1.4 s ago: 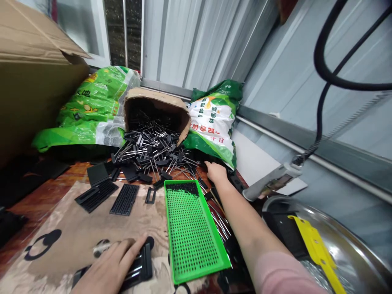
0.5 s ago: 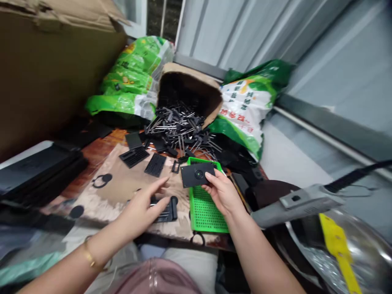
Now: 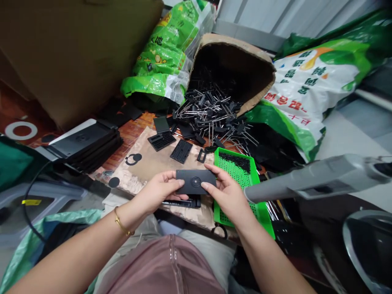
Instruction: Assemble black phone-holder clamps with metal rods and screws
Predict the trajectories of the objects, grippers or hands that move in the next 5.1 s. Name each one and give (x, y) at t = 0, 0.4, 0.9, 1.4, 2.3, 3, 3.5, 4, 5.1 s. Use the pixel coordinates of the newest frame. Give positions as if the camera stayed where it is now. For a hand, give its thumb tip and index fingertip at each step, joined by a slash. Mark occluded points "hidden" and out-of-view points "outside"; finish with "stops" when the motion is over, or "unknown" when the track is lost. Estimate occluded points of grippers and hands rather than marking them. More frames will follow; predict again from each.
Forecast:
black plastic cover plate: (195, 182) (194, 187) (194, 190) (195, 191) (194, 194) (197, 196) (237, 230) hidden hidden
left hand: (190, 183)/(188, 178) (192, 181)/(186, 183) (194, 183)/(186, 186) (195, 184)/(185, 186) (190, 199)/(189, 194) (193, 197)/(194, 190) (196, 189)/(194, 178) (212, 204)/(207, 193) unknown
right hand: (202, 184)/(204, 164) (202, 188)/(200, 172) (202, 192)/(200, 175) (202, 193)/(200, 176) (193, 188)/(204, 189) (200, 186)/(202, 191) (255, 234)/(243, 224) outside (261, 145)/(269, 145)

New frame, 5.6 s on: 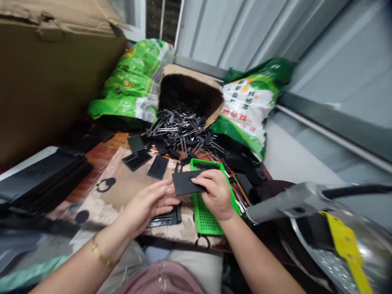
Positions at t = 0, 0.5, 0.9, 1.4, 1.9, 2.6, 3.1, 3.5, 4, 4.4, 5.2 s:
black plastic cover plate: (189, 182) (171, 199) (177, 189) (180, 187) (180, 192) (149, 273) (156, 226) (156, 217) stops
black clamp body with metal rods: (162, 216) (162, 216) (162, 216) (152, 219) (150, 217) (153, 211) (153, 211) (156, 216) stops
left hand: (170, 190)/(172, 183) (160, 205)/(162, 192) (136, 198)/(137, 184) (135, 231)/(135, 192) (142, 236)/(140, 201) (148, 290)/(153, 285) (145, 244)/(150, 212) (146, 232)/(152, 203) (148, 232)/(153, 202) (149, 234)/(153, 202) (150, 230)/(152, 201)
right hand: (204, 182)/(192, 180) (181, 210)/(177, 181) (184, 203)/(177, 195) (191, 185)/(169, 196) (180, 213)/(180, 196) (169, 282)/(157, 234) (167, 239)/(166, 212) (166, 227)/(165, 206) stops

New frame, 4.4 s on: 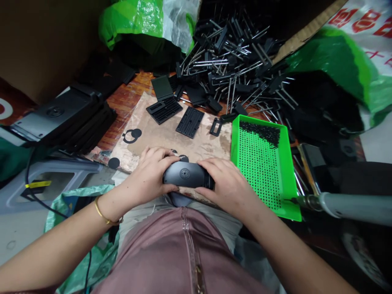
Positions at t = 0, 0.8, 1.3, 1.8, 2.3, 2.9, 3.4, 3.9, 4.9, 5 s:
black plastic cover plate: (184, 174) (184, 175) (186, 176) (186, 173) (184, 173) (185, 188) (182, 181) (191, 185) (183, 186) (183, 184)
black clamp body with metal rods: (186, 176) (186, 175) (186, 172) (186, 170) (183, 174) (186, 183) (183, 181) (192, 187) (182, 184) (181, 182)
left hand: (176, 188)/(181, 160) (177, 185)/(180, 158) (177, 185)/(179, 156) (166, 192)/(175, 176) (166, 180)/(166, 157) (175, 185)/(177, 182) (180, 179)/(180, 164) (182, 189)/(188, 181) (180, 187)/(183, 183) (180, 187)/(184, 182)
right hand: (196, 186)/(195, 165) (197, 187)/(194, 166) (196, 190)/(196, 165) (201, 195)/(195, 182) (196, 183)/(197, 161) (198, 182)/(193, 182) (192, 177)/(186, 176) (203, 188)/(200, 176) (190, 186)/(191, 185) (187, 186)/(190, 183)

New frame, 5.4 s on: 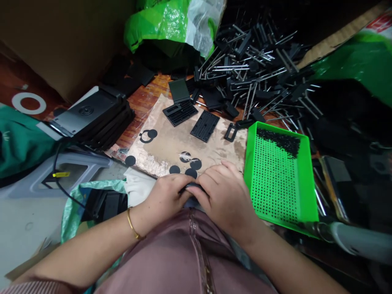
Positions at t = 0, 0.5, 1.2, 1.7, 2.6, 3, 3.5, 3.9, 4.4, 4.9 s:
black plastic cover plate: (192, 187) (208, 190) (212, 186) (200, 185) (209, 185) (211, 187) (211, 186) (194, 183) (201, 176) (196, 181)
black clamp body with metal rods: (192, 185) (208, 187) (212, 184) (200, 184) (209, 184) (212, 187) (211, 185) (194, 182) (201, 175) (196, 180)
left hand: (192, 187)/(197, 184) (194, 188)/(193, 184) (198, 188)/(198, 166) (199, 186)/(206, 184) (199, 189)/(196, 187) (204, 189)/(200, 190) (205, 188)/(200, 187) (182, 186)/(185, 182) (190, 186)/(190, 181) (191, 188)/(195, 171)
right hand: (189, 184)/(196, 188) (221, 189)/(220, 186) (216, 191)/(215, 184) (203, 186)/(208, 190) (217, 187)/(216, 182) (217, 190)/(211, 187) (213, 187)/(210, 185) (209, 188)/(206, 178) (209, 183)/(215, 161) (210, 189)/(207, 181)

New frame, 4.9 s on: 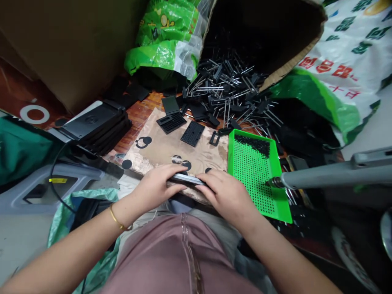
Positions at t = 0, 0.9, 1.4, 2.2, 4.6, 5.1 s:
black plastic cover plate: (187, 179) (200, 182) (205, 182) (205, 183) (187, 191) (208, 188)
black clamp body with metal rods: (187, 178) (200, 181) (205, 181) (205, 182) (187, 189) (208, 187)
grey electric screwdriver: (346, 172) (346, 172) (346, 172) (346, 172) hidden outside
left hand: (183, 184)/(185, 169) (193, 185)/(189, 181) (198, 184)/(195, 182) (201, 184)/(197, 183) (187, 169)/(196, 167) (216, 174)/(221, 170)
right hand: (199, 185)/(196, 178) (208, 184)/(204, 181) (210, 183)/(205, 178) (209, 186)/(205, 177) unknown

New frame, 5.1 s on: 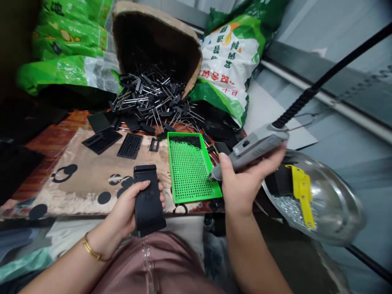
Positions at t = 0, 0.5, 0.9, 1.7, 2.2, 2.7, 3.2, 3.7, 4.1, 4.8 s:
black plastic cover plate: (148, 201) (154, 198) (153, 200) (156, 201) (157, 202) (156, 203) (154, 201) (155, 203) (172, 198) (155, 199)
black clamp body with metal rods: (148, 200) (154, 198) (153, 200) (156, 200) (157, 201) (156, 202) (154, 200) (155, 202) (172, 198) (155, 199)
grey electric screwdriver: (252, 149) (243, 145) (228, 151) (187, 150) (183, 147) (183, 154) (191, 148) (232, 157) (255, 157) (235, 155)
left hand: (153, 185)/(160, 178) (158, 183)/(165, 176) (158, 184)/(164, 177) (161, 185)/(171, 184) (161, 185)/(171, 186) (162, 186)/(170, 187) (159, 187)/(169, 183) (160, 188)/(168, 178) (179, 183)/(186, 173) (158, 182)/(166, 177)
right hand: (223, 154)/(281, 138) (225, 154)/(224, 140) (228, 157)/(207, 143) (236, 149)/(197, 143) (213, 152)/(180, 143) (199, 160)/(176, 155) (220, 157)/(190, 142) (254, 162)/(217, 144) (281, 161)/(230, 147) (236, 160)/(215, 147)

